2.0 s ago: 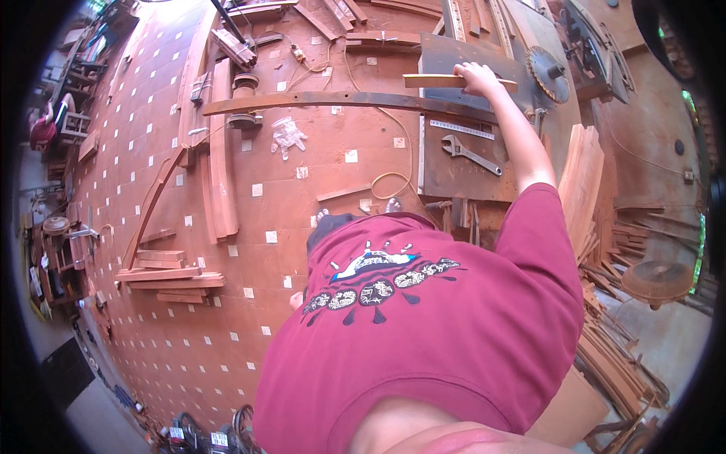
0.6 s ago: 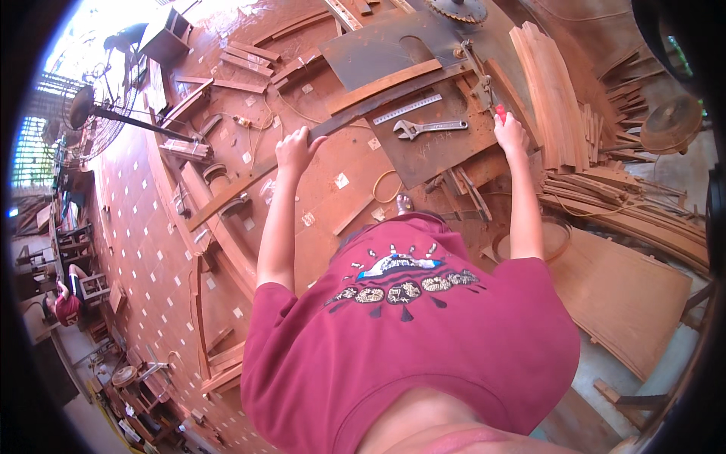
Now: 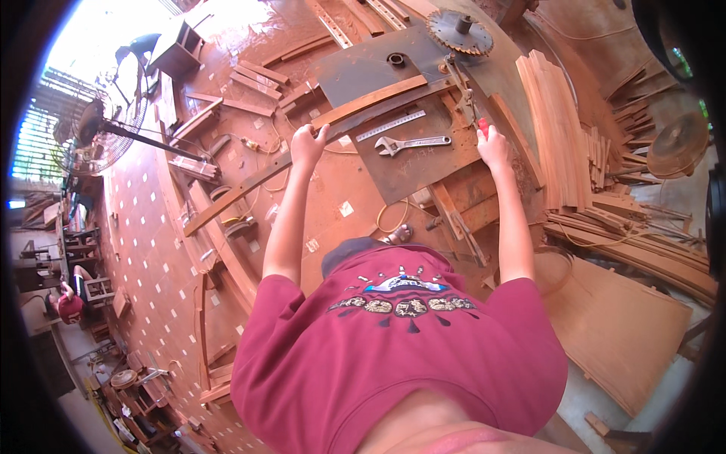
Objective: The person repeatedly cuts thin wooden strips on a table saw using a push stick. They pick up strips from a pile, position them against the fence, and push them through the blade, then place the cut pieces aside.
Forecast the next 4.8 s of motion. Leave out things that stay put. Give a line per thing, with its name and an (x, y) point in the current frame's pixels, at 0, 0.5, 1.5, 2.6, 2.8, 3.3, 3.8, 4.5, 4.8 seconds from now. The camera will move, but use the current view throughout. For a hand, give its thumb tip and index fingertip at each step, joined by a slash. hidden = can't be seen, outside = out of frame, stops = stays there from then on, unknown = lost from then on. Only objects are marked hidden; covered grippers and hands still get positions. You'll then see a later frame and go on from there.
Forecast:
short curved wooden strip: (369, 99) (385, 83) (388, 84) (392, 73) (397, 76) (397, 78) (390, 75) (390, 73) (392, 69)
sliding metal saw table with long fence: (394, 116) (394, 116) (394, 116) (394, 116) (394, 116) (394, 116) (394, 116) (396, 105) (397, 99)
red-handled toggle clamp: (468, 103) (461, 98) (480, 105) (480, 104) (480, 104) (480, 105) (473, 102) (473, 91) (472, 85)
left hand: (328, 129)/(315, 133) (343, 105)/(323, 113) (382, 96)/(371, 90) (387, 78)/(383, 73) (394, 84)/(391, 77) (395, 87)/(392, 80) (349, 88)/(335, 80) (327, 110)/(318, 126) (330, 104)/(320, 118)
right hand: (480, 131)/(488, 134) (473, 126)/(480, 131) (486, 130)/(493, 139) (487, 130)/(494, 140) (486, 130)/(493, 140) (486, 130)/(494, 141) (479, 126)/(487, 133) (477, 108)/(479, 123) (475, 104)/(477, 118)

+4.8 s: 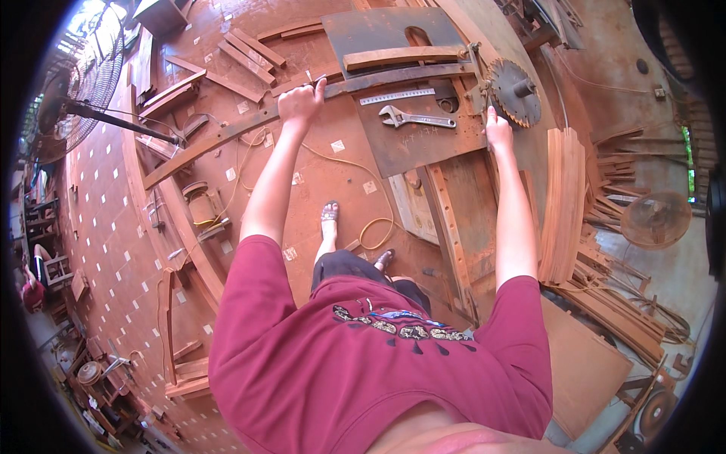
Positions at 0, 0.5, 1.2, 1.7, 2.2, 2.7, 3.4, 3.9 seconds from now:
short curved wooden strip: (405, 53) (402, 64) (433, 140) (438, 157) hidden hidden hidden hidden
sliding metal saw table with long fence: (406, 87) (403, 101) (434, 182) (440, 200) (419, 142) (396, 149) (364, 159) (415, 194)
red-handled toggle clamp: (484, 89) (477, 96) (502, 172) (510, 190) (493, 134) hidden hidden hidden
left hand: (325, 82)/(310, 98) (319, 96)/(293, 96) (353, 191)/(314, 178) (354, 206)/(319, 192) (322, 161)/(298, 132) (292, 84)/(279, 67) (289, 96)/(276, 83) (308, 169)/(293, 154)
right hand: (490, 108)/(486, 124) (485, 113)/(483, 126) (506, 197)/(501, 204) (514, 215)/(508, 224) (498, 157)/(496, 169) (475, 89)/(479, 104) (471, 88)/(475, 101) (491, 173)/(493, 182)

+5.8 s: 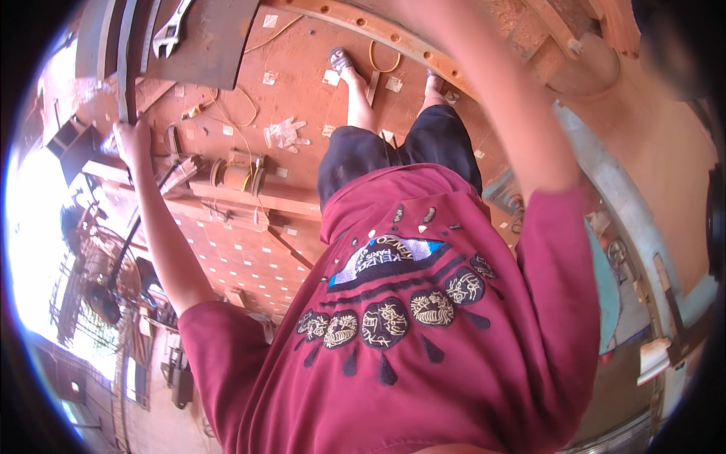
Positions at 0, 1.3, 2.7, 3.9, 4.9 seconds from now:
short curved wooden strip: (110, 28) (114, 8) (191, 53) outside outside
sliding metal saw table with long fence: (165, 28) (165, 0) (312, 5) outside outside
left hand: (140, 111)/(124, 125) (136, 104)/(118, 116) (231, 137)/(210, 143) (244, 125)/(223, 126) (149, 111)/(131, 114)
right hand: outside (376, 132)/(373, 126) outside outside unknown

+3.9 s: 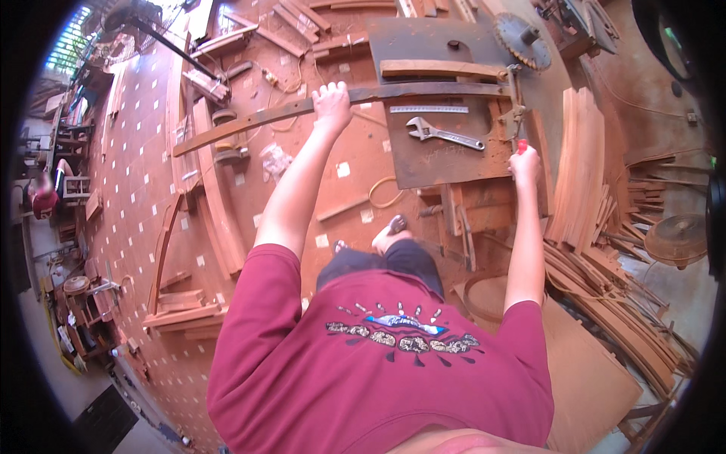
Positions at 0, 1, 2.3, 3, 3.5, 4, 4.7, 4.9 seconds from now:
short curved wooden strip: (442, 68) (421, 8) (449, 86) (427, 18) outside (424, 17) (449, 81) (450, 84)
sliding metal saw table with long fence: (442, 107) (422, 34) (447, 122) (426, 45) (417, 19) (425, 44) (447, 117) (449, 120)
red-handled toggle clamp: (518, 115) (488, 39) (520, 134) (491, 53) (477, 21) (494, 50) (518, 132) (520, 131)
left hand: (342, 104)/(339, 91) (328, 38)/(325, 25) (346, 123)/(347, 108) (330, 51)/(331, 33) (321, 27)/(320, 13) (330, 41)/(328, 36) (351, 126)/(347, 96) (351, 131)/(348, 99)
right hand: (520, 154)/(519, 155) (491, 71)/(493, 73) (523, 171)/(521, 175) (496, 77)/(497, 82) (482, 42)/(482, 51) (496, 80)/(497, 80) (522, 163)/(523, 161) (523, 166)/(523, 163)

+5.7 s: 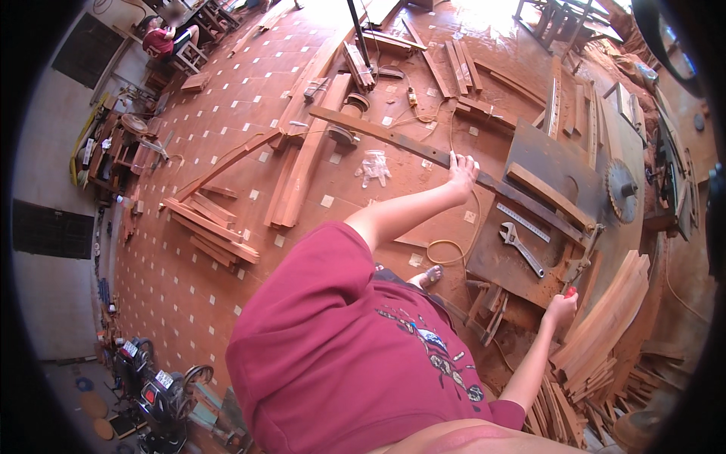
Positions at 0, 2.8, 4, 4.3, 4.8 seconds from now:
short curved wooden strip: (551, 194) hidden (565, 115) (564, 109) (565, 130)
sliding metal saw table with long fence: (535, 222) hidden (552, 137) (551, 129) (550, 153)
red-handled toggle clamp: (582, 264) hidden (596, 169) (595, 160) (594, 188)
left hand: (462, 189)/(473, 161) (459, 177)/(477, 145) (481, 107)/(488, 82) (484, 102)/(489, 74) (479, 124)/(486, 95)
right hand: (567, 298)/(570, 296) (567, 284)/(575, 279) (590, 191)/(592, 195) (591, 178)/(592, 183) (584, 211)/(588, 214)

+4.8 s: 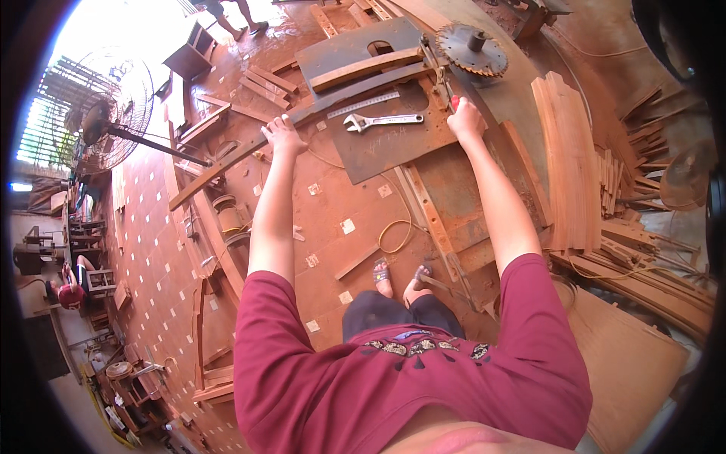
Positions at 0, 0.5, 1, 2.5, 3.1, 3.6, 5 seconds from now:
short curved wooden strip: (366, 66) (387, 110) (403, 133) (361, 62) hidden hidden hidden
sliding metal saw table with long fence: (374, 99) (397, 148) (413, 175) (371, 92) (407, 184) (414, 184) (343, 159)
red-handled toggle clamp: (442, 81) (469, 130) (490, 161) (438, 72) (466, 118) (488, 166) hidden
left hand: (299, 144)/(281, 115) (312, 198)/(292, 165) (322, 204)/(316, 196) (294, 127)/(285, 108) (303, 179)/(282, 158) (318, 209)/(298, 184) (291, 117)/(268, 95)
right hand: (455, 110)/(460, 106) (483, 172)/(484, 164) (500, 201)/(503, 197) (442, 102)/(451, 102) (471, 146)/(475, 152) (488, 184)/(491, 189) (439, 76)/(446, 85)

